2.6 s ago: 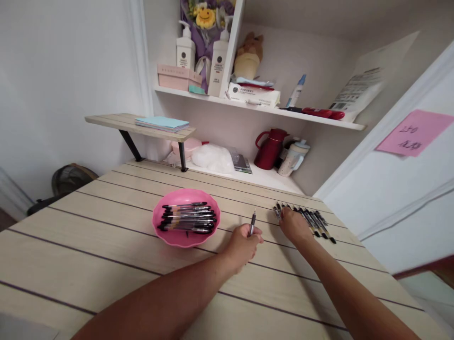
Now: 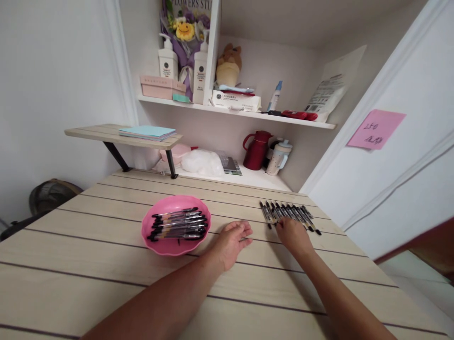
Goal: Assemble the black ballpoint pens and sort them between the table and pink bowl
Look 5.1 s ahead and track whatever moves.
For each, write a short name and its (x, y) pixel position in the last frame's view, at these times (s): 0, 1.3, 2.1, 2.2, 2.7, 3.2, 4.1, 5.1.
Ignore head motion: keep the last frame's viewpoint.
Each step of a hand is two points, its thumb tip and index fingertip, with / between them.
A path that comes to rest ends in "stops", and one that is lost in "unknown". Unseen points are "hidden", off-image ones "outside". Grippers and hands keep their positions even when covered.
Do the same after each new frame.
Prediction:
black ballpoint pen: hidden hidden (187, 207) (211, 210) (256, 273) (260, 274) stops
clear and black pen cap: hidden hidden (204, 207) (236, 211) (296, 256) (309, 259) (348, 246) (360, 247)
left hand: (245, 225)/(246, 225) (251, 227)/(252, 218) (188, 210)/(188, 213) (215, 218)/(213, 221) (274, 253)/(265, 254) (278, 263)/(272, 256) (276, 265)/(275, 262) (273, 262)/(277, 263)
right hand: (281, 226)/(280, 230) (252, 246)/(250, 246) (248, 244)/(248, 249) (250, 238)/(246, 244) (262, 228)/(255, 243) (275, 222)/(266, 233) (331, 245)/(336, 250) (344, 246)/(346, 251)

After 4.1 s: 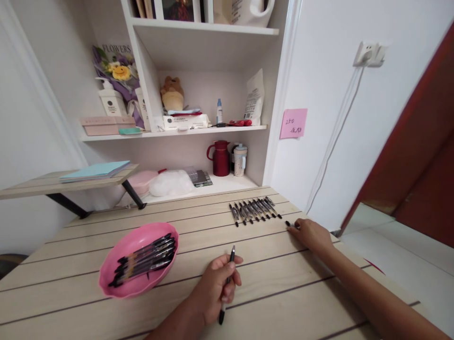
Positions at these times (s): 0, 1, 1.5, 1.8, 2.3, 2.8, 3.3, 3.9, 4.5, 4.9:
silver pen tip cone: (233, 248) (233, 246) (235, 247) (239, 249) hidden hidden hidden hidden (255, 228) (261, 235)
left hand: (237, 266)/(240, 262) (234, 264)/(240, 264) (235, 263)/(242, 264) (240, 269)/(245, 267) (241, 268)/(239, 270) (237, 260)/(237, 266) (234, 258)/(235, 263) (232, 256)/(232, 262) (236, 261)/(240, 265) (232, 259)/(236, 260)
right hand: (290, 228)/(296, 231) (298, 225)/(302, 228) (298, 227)/(301, 229) (280, 231)/(284, 239) (236, 247)/(240, 257) (236, 244)/(236, 253) (232, 241)/(231, 251) (229, 239)/(228, 245) (257, 225)/(257, 228) (262, 236)/(263, 237)

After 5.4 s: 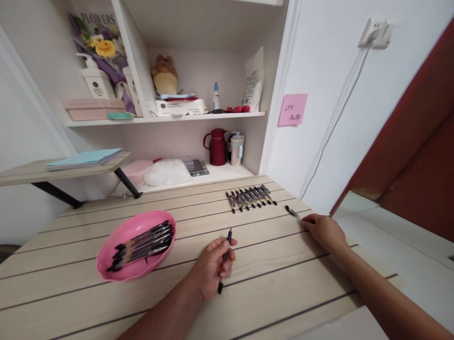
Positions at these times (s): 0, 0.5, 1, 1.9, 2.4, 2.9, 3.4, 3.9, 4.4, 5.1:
black ballpoint pen: (225, 259) (225, 258) (225, 259) (222, 252) (289, 223) (297, 222) (296, 222) (297, 221) stops
left hand: (230, 243)/(234, 244) (231, 243)/(235, 245) (231, 242)/(235, 245) (222, 237)/(221, 234) (227, 240)/(231, 236) (228, 240)/(232, 237) (228, 240)/(233, 237) (228, 241)/(233, 238) (229, 241)/(233, 238) (225, 242)/(226, 235)
right hand: (305, 223)/(304, 224) (301, 219)/(302, 220) (302, 220)/(303, 222) (233, 271)/(237, 282) (303, 236)/(305, 244) (306, 231)/(312, 240) (304, 229)/(311, 237) (305, 229)/(311, 234) (306, 228)/(310, 233) (308, 234)/(311, 238)

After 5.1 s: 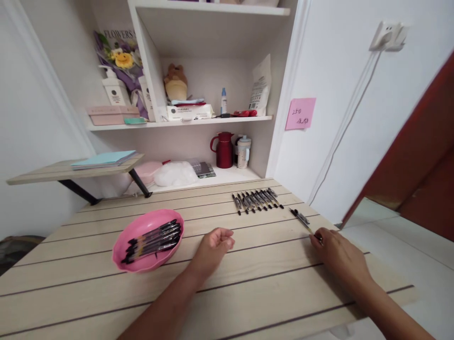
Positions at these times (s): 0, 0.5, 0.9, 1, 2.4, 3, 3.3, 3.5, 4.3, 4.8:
black ballpoint pen: (306, 226) (296, 223) stops
black ballpoint pen: hidden hidden (163, 226) (173, 220) (243, 273) stops
clear and black pen cap: hidden hidden (169, 221) (181, 210) (301, 230) (294, 228) stops
left hand: (231, 240)/(232, 235) (160, 238)/(160, 236) (161, 234)/(162, 235) (178, 229)/(179, 229) (250, 262)/(256, 258) (251, 263)/(258, 260) (251, 263)/(257, 260) (251, 264)/(258, 260) (253, 264)/(257, 264) (251, 260)/(253, 263)
right hand: (315, 238)/(319, 243) (316, 245)/(321, 253) (316, 247)/(321, 253) unknown

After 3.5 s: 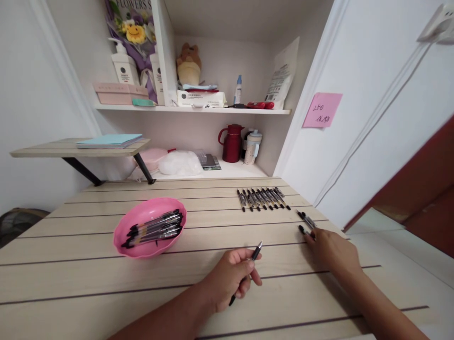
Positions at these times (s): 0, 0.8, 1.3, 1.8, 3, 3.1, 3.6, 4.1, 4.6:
silver pen tip cone: (260, 244) (260, 245) hidden hidden (309, 235) (320, 239) hidden hidden hidden
right hand: (308, 236)/(314, 242) (262, 243)/(262, 254) (258, 241)/(253, 245) (255, 238)/(251, 246) (309, 236)/(310, 235) (321, 241)/(320, 239) (318, 240)/(316, 242) (325, 237)/(325, 240) (315, 234)/(318, 239)

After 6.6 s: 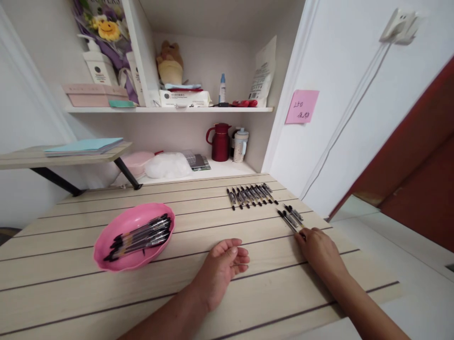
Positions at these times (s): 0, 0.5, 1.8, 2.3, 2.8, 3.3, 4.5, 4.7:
black ballpoint pen: hidden hidden hidden hidden (142, 219) (218, 249) (222, 251) (223, 252)
clear and black pen cap: hidden hidden hidden hidden (155, 208) (220, 227) (255, 211) (280, 214)
left hand: (236, 247)/(240, 244) (237, 248)/(240, 245) (229, 247)/(231, 240) (145, 241)/(148, 235) (148, 223)/(152, 228) (224, 233)/(224, 238) (227, 239)/(232, 232) (228, 240)/(234, 234)
right hand: (298, 235)/(301, 242) (297, 234)/(302, 239) (265, 267)/(274, 281) (265, 272)/(274, 284) unknown

